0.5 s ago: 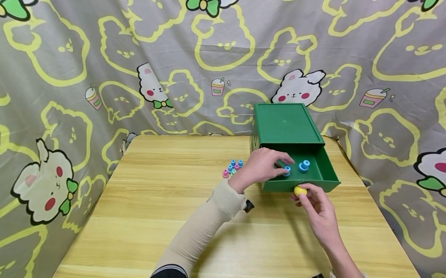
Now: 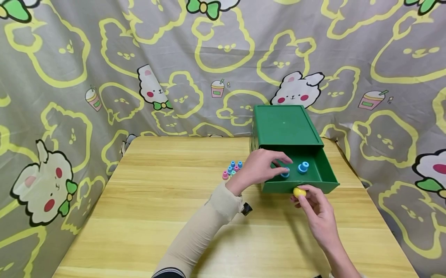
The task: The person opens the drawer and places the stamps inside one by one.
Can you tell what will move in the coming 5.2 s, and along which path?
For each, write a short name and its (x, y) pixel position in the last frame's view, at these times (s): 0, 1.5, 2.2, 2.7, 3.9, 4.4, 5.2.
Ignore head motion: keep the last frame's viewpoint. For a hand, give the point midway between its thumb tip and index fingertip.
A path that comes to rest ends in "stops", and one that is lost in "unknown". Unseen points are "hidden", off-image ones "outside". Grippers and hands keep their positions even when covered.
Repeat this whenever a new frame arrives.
left hand: (291, 169) (285, 162) (280, 159) (270, 154) (229, 158) (231, 164) (232, 166)

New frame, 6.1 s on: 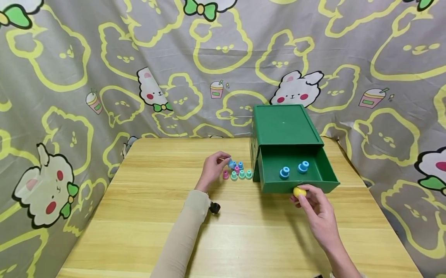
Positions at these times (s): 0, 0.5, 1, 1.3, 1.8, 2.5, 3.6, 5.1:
blue stamp: (232, 164) (233, 158) (240, 153) (247, 152) (253, 151) (263, 151) (268, 153) (272, 157)
left hand: (231, 158) (233, 151) (241, 147) (247, 146) (253, 145) (264, 145) (270, 149) (276, 156)

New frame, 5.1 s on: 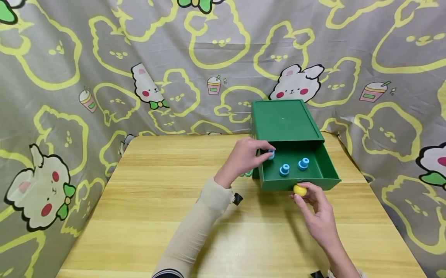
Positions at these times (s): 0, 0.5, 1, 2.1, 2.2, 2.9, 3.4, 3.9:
left hand: (276, 153) (277, 155) (277, 154) (236, 152) (235, 155) (236, 162) (235, 162) (235, 157)

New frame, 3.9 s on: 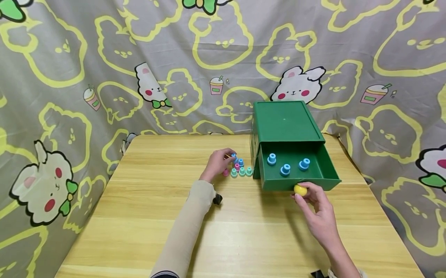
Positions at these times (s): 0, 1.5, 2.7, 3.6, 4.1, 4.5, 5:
blue stamp: (233, 157) (248, 145) (271, 150) (279, 154) stops
left hand: (236, 156) (250, 143) (273, 148) (283, 152) (284, 154) stops

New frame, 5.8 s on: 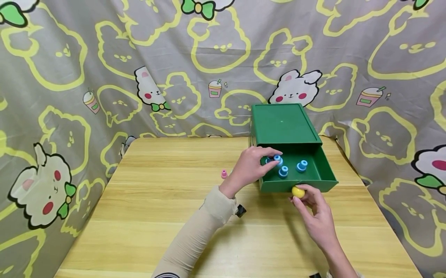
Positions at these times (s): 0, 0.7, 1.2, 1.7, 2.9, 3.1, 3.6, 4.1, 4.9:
blue stamp: hidden hidden hidden hidden (240, 165) (240, 165) (240, 165) (241, 160) (245, 142)
left hand: (282, 159) (282, 160) (282, 163) (282, 163) (243, 159) (242, 161) (242, 164) (242, 156) (246, 139)

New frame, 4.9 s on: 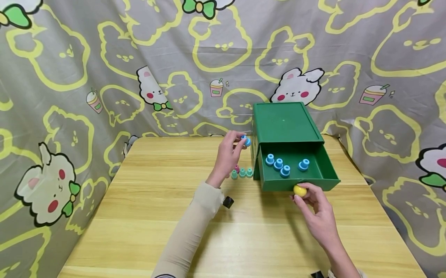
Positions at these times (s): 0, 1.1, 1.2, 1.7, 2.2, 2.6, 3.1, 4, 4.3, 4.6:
blue stamp: (246, 141) (269, 146) (272, 146) (285, 150) (291, 154) (293, 157) (292, 161) (291, 164) stops
left hand: (247, 138) (272, 145) (275, 146) (289, 151) (295, 156) (297, 157) (297, 159) (297, 162) (297, 162) (299, 157)

